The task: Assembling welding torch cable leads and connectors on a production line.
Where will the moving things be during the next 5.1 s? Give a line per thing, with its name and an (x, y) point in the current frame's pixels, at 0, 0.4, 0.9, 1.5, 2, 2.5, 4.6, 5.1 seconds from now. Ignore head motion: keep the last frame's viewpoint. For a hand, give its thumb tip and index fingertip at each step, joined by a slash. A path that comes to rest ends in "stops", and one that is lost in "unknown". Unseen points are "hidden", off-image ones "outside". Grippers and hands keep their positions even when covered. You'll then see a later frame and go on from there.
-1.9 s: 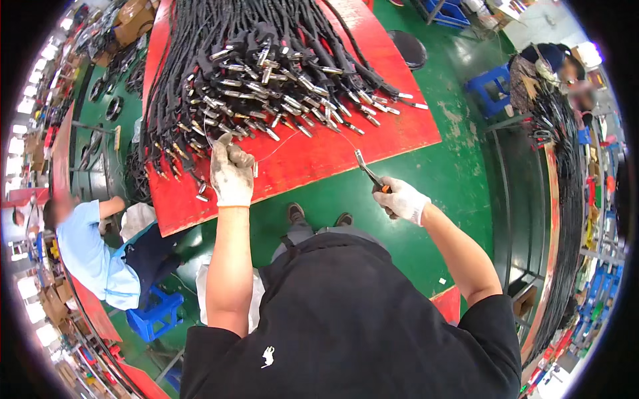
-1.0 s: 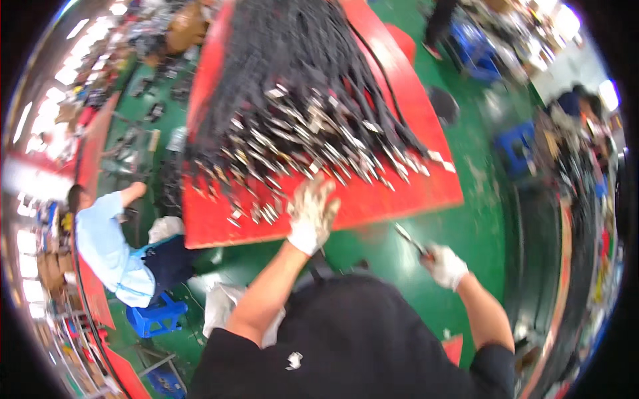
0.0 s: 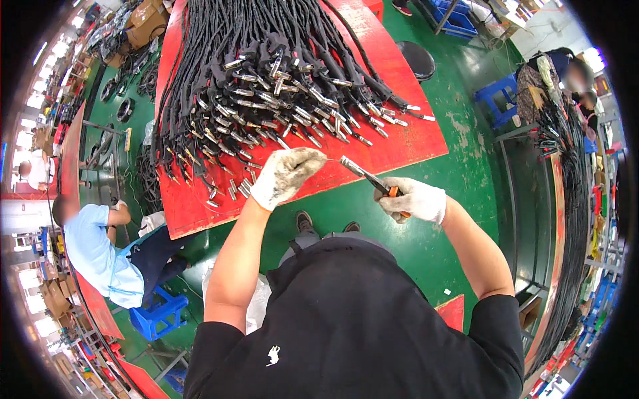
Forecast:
orange-handled pliers: (377, 183) (343, 180) (276, 194) (204, 259) hidden hidden (374, 158) (325, 186)
thin metal wire: (332, 160) (254, 164) (168, 174) hidden hidden hidden (317, 177) (310, 188)
left hand: (318, 165)/(324, 159) (225, 142)/(235, 138) (192, 193)/(202, 184) (199, 178)/(208, 171) (220, 172)/(232, 167) (230, 181)/(237, 170) (366, 193)/(370, 184) (293, 157)/(299, 157)
right hand: (384, 204)/(385, 203) (353, 201)/(354, 199) (271, 195)/(275, 203) (253, 253)/(256, 240) (236, 270)/(238, 257) (219, 259)/(219, 243) (366, 170)/(361, 167) (317, 197)/(322, 202)

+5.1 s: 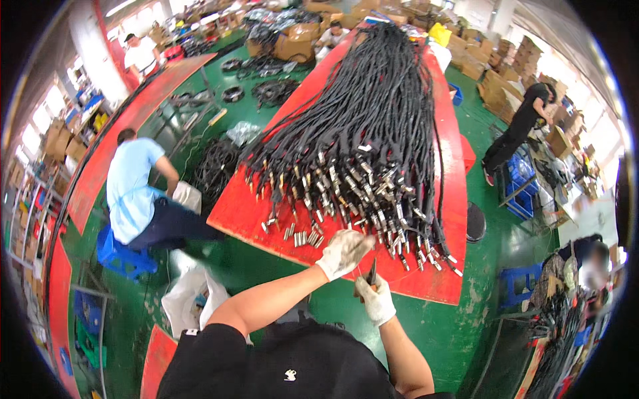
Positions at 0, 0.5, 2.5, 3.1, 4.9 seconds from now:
orange-handled pliers: (371, 276) (417, 322) (423, 341) (396, 321) (416, 322)
thin metal wire: (360, 271) hidden hidden hidden (434, 325)
left hand: (365, 243)/(367, 246) (345, 245)/(339, 248) (367, 308)/(365, 305) (398, 317)/(401, 318) (376, 312)/(373, 312)
right hand: (361, 280)/(361, 286) (405, 319)/(405, 326) (441, 329)/(430, 334) (406, 318)/(398, 320) (436, 310)/(425, 318)

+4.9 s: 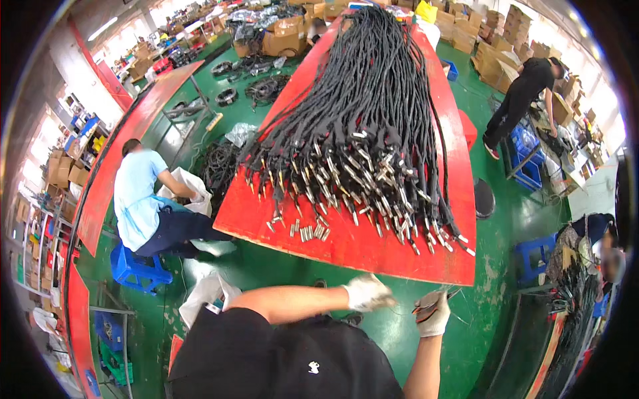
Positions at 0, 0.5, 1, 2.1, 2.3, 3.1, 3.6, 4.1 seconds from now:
orange-handled pliers: (429, 306) (437, 337) (422, 328) (450, 344) (434, 328) (428, 259) (431, 260) (432, 277)
thin metal wire: (447, 307) (462, 330) (448, 315) hidden hidden hidden hidden hidden
black welding torch with cable: hidden hidden hidden hidden hidden hidden (423, 203) (431, 219)
left hand: (387, 300)/(385, 299) (382, 271)/(382, 271) (414, 330)/(412, 334) (312, 275)/(315, 278) (320, 276)/(322, 279) (379, 255)/(379, 258) (391, 254)/(395, 254) (421, 239)/(418, 246)
right hand: (449, 292)/(438, 301) (453, 325)/(440, 332) (428, 320)/(420, 323) (442, 341)/(443, 339) (429, 329)/(434, 324) (425, 268)/(426, 266) (430, 264)/(433, 267) (428, 280)/(431, 280)

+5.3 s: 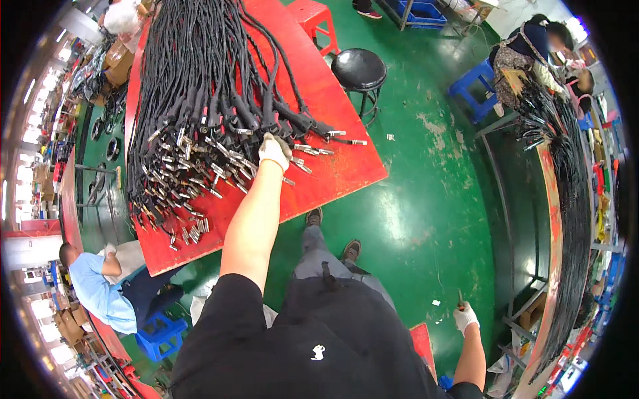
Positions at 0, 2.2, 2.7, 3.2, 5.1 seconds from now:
orange-handled pliers: (461, 302) (345, 163) (312, 171) (465, 286) (444, 241)
thin metal wire: hidden (311, 176) (294, 166) (381, 229) hidden
left hand: (264, 133)/(275, 139) (272, 134)/(279, 143) (265, 138)/(271, 146) (266, 135)/(273, 145) (279, 140)/(285, 145)
right hand: (461, 311)/(462, 306) (339, 166)/(351, 150) (305, 175)/(312, 187) (458, 285)/(460, 289) (438, 235)/(441, 243)

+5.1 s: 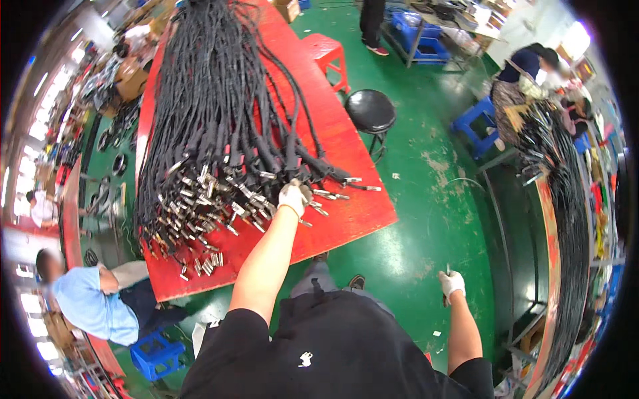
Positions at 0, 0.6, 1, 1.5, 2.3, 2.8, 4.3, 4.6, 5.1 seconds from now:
orange-handled pliers: (447, 277) (393, 265) (350, 293) (320, 290) (256, 277) (232, 271) (210, 246) (205, 245) (206, 241)
left hand: (295, 181)/(300, 185) (276, 238)/(278, 236) (300, 294)/(303, 294) (264, 299)/(257, 307) (200, 280)/(204, 279) (190, 264)/(188, 264) (196, 279)/(195, 271) (190, 276)/(188, 269) (164, 255)/(160, 250)
right hand: (442, 272)/(445, 279) (385, 262)/(389, 260) (344, 286)/(338, 276) (315, 289)/(314, 282) (253, 285)/(256, 275) (228, 280)/(231, 273) (208, 254)/(212, 250) (206, 252)/(211, 243) (205, 248)/(212, 236)

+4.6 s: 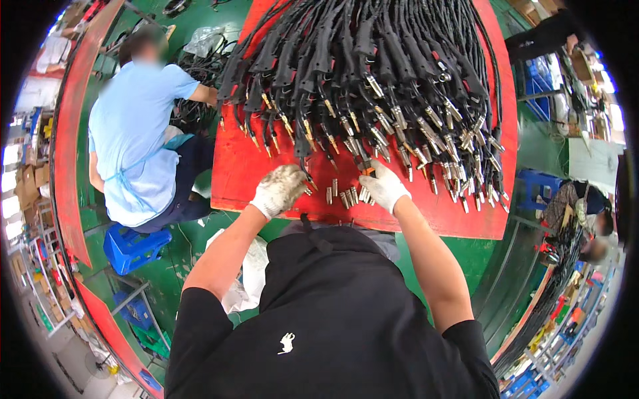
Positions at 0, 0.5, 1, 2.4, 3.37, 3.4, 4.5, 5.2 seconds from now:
orange-handled pliers: (365, 166) (365, 161) (352, 153) (343, 142) (368, 218) (368, 218) (368, 172) (377, 171)
black welding torch with cable: hidden hidden (310, 81) (320, 64) (318, 70) (318, 70) (332, 98) (332, 106)
left hand: (307, 189)/(307, 178) (307, 152)/(302, 141) (316, 107)/(314, 98) (336, 59)/(326, 71) (337, 71)/(319, 70) (336, 71)/(320, 70) (340, 102)/(341, 107) (347, 117)/(348, 120)
right hand: (368, 178)/(370, 166) (365, 170)/(370, 157) (351, 163)/(354, 153) (339, 151)/(338, 148) (370, 229)/(374, 226) (369, 230)/(374, 226) (360, 180)/(360, 178) (369, 181)/(375, 187)

